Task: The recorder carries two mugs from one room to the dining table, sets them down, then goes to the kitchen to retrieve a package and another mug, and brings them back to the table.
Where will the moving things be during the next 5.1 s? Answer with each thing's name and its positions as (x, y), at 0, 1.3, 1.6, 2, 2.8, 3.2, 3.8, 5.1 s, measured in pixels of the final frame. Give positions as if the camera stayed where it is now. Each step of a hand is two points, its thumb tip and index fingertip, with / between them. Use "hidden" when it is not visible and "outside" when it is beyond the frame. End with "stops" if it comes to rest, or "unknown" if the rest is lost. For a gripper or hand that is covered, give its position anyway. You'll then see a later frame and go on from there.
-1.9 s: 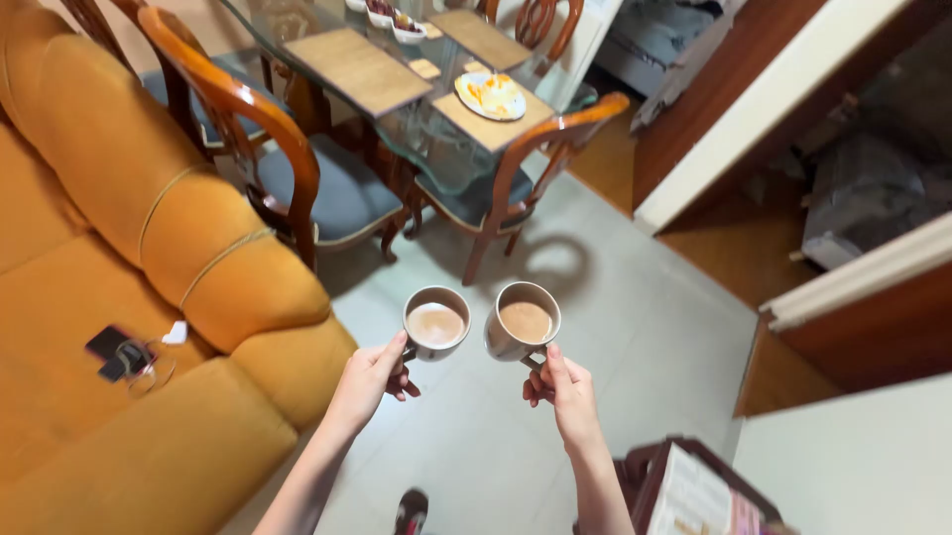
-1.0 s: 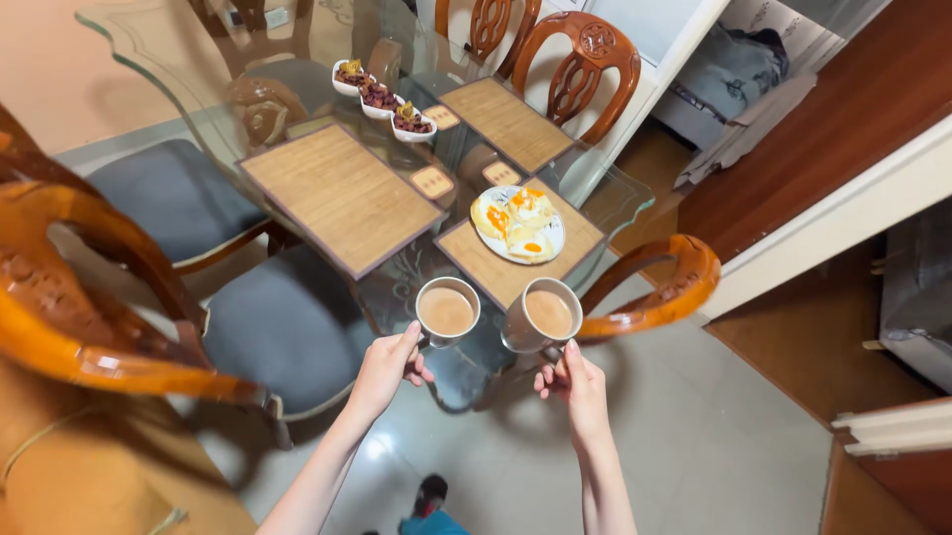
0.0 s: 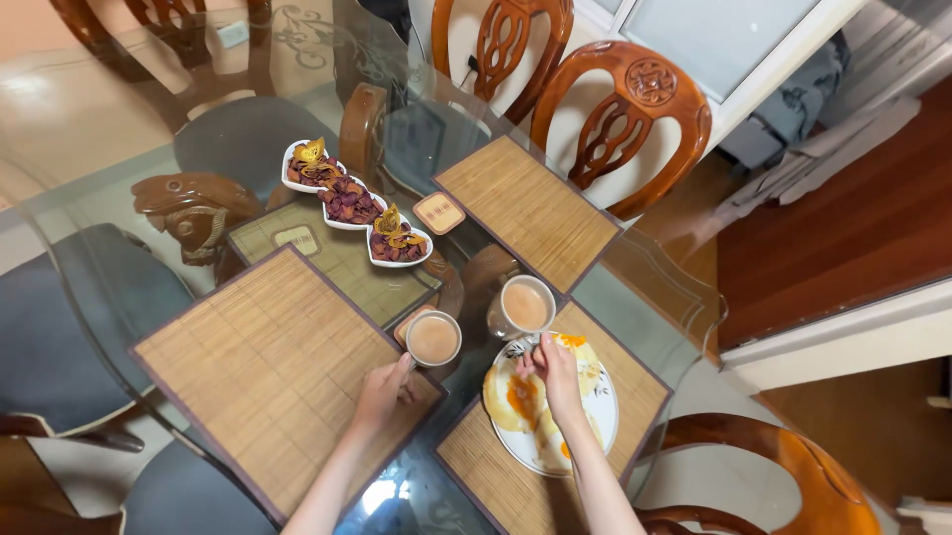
grey mug of hot drink: (431, 340) (439, 313) (438, 314) (436, 311) (436, 311) (436, 311) (436, 311) hidden
grey mug of hot drink: (522, 308) (443, 186) (445, 187) (445, 188) (448, 196) (448, 196) (448, 196) hidden
left hand: (404, 358)/(409, 387) (419, 338)/(424, 365) (419, 337)/(422, 364) (403, 330)/(417, 344) (396, 396)/(403, 393) outside/(438, 530) unknown
right hand: (551, 335)/(544, 367) (467, 203)/(465, 225) (468, 204)/(467, 226) (469, 206)/(465, 227) (563, 280)/(556, 284) (605, 387)/(586, 388) outside unknown

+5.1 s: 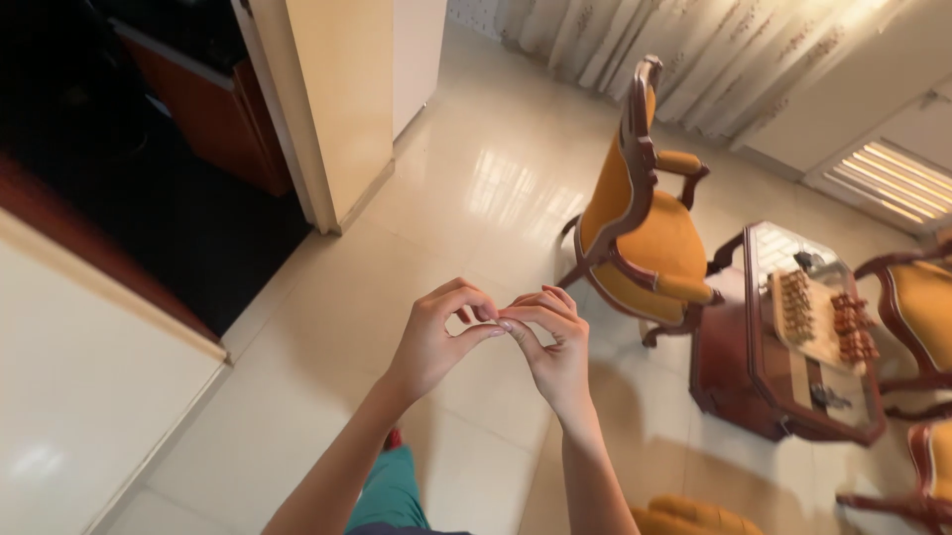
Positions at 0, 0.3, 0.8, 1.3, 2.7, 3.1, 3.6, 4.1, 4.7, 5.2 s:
left hand: (503, 328)/(489, 317) (497, 154)/(489, 146) (543, 11)/(542, 8) outside outside outside outside outside outside outside
right hand: (501, 319)/(504, 316) (498, 146)/(499, 142) (563, 5)/(559, 2) outside outside outside outside outside outside outside

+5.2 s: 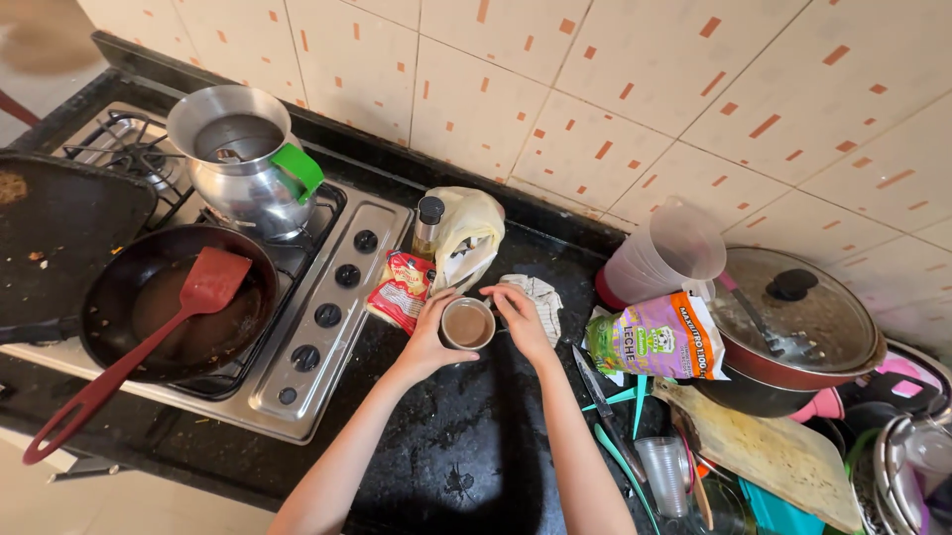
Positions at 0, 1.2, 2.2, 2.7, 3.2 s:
red mozzarella cheese package: (402, 290) (385, 315) (348, 319) (377, 322) (584, 449)
oil spray bottle with black cap: (427, 227) (427, 227) (428, 235) (468, 216) (775, 455)
left hand: (475, 359)/(458, 295) (361, 310)/(352, 316) (320, 332)/(326, 314) (351, 333)/(353, 306) (564, 451)/(572, 426)
right hand: (497, 294)/(483, 294) (448, 312)/(443, 307) (427, 234)/(451, 199) (459, 221)/(477, 214) (767, 444)/(789, 425)

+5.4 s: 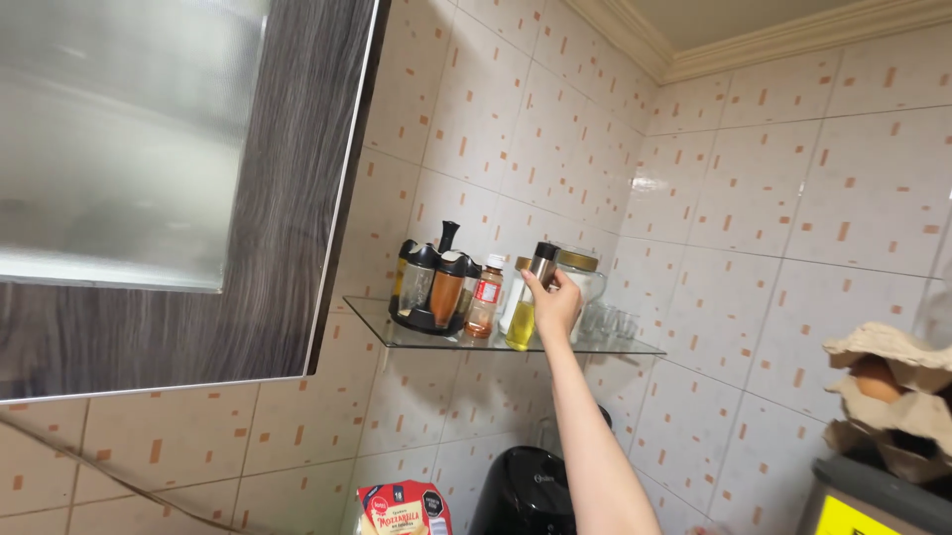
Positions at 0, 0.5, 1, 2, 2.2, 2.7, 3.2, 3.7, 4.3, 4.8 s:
right hand: (525, 272)/(541, 276) (506, 271)/(532, 265) (535, 321)/(571, 313) outside outside unknown

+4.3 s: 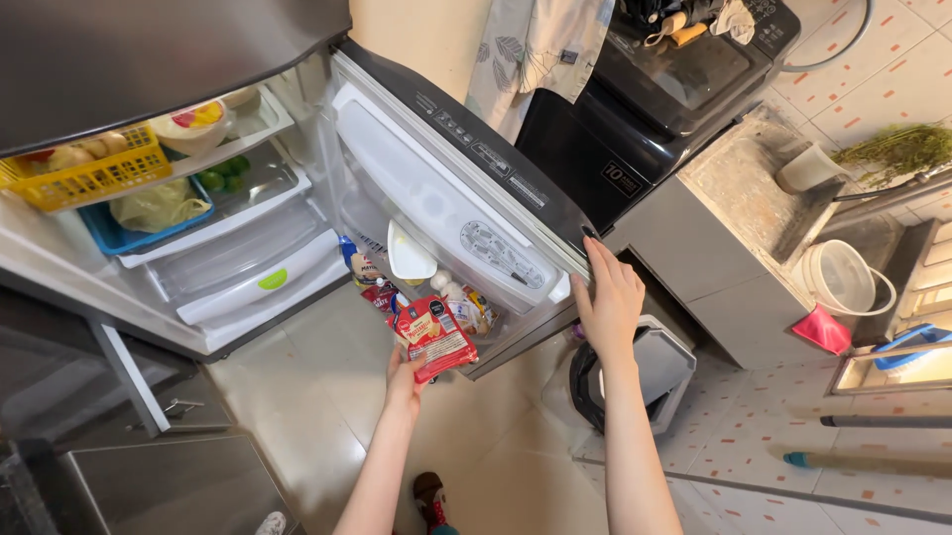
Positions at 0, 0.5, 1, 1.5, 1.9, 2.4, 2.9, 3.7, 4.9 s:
red mozzarella cheese package: (434, 337) (408, 322) (322, 262) (291, 147) (282, 140) (267, 129) (245, 112) (245, 112) hidden
steel lower refrigerator door: (454, 223) (469, 227) (484, 211) (484, 211) (484, 211) (484, 211) (461, 213) (424, 230) (230, 216)
left hand: (423, 354)/(401, 341) (400, 342)/(382, 325) (309, 286)/(294, 280) (274, 237)/(235, 216) (259, 233)/(236, 208) (260, 218)/(243, 192) (388, 253)/(380, 217) (364, 330)/(352, 303) outside
right hand: (573, 278)/(588, 240) (576, 264)/(583, 236) (340, 269)/(350, 246) (303, 155)/(321, 144) (255, 117)/(269, 108) (257, 157)/(270, 138) (468, 215)/(470, 187) (481, 296)/(492, 255) (9, 299)/outside

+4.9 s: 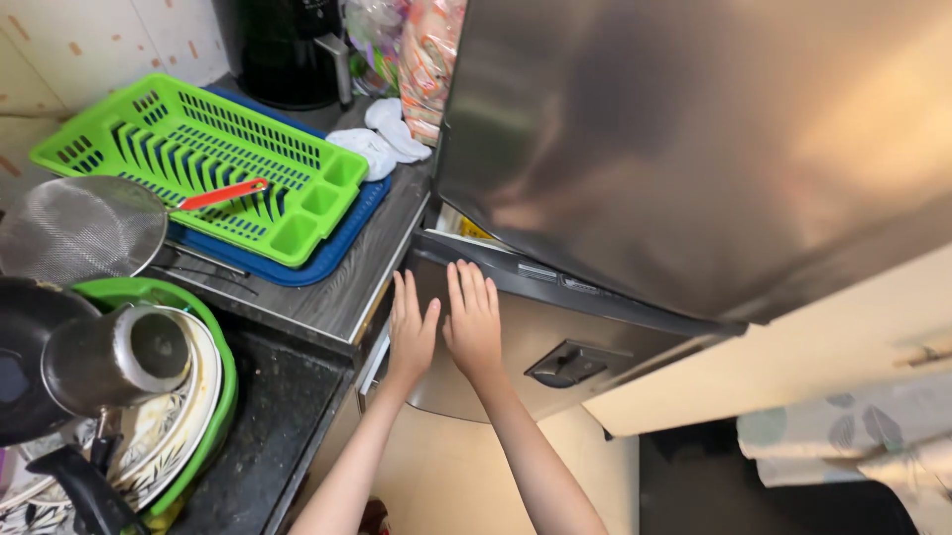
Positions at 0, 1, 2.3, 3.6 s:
tall cream cabinet door: (803, 352) hidden (895, 249) (865, 180)
left hand: (434, 301)/(406, 271) (445, 336)/(404, 315) (932, 348)/(942, 304) (841, 357)/(845, 319)
right hand: (451, 315)/(454, 266) (459, 304)/(455, 254) outside (895, 343)/(937, 307)

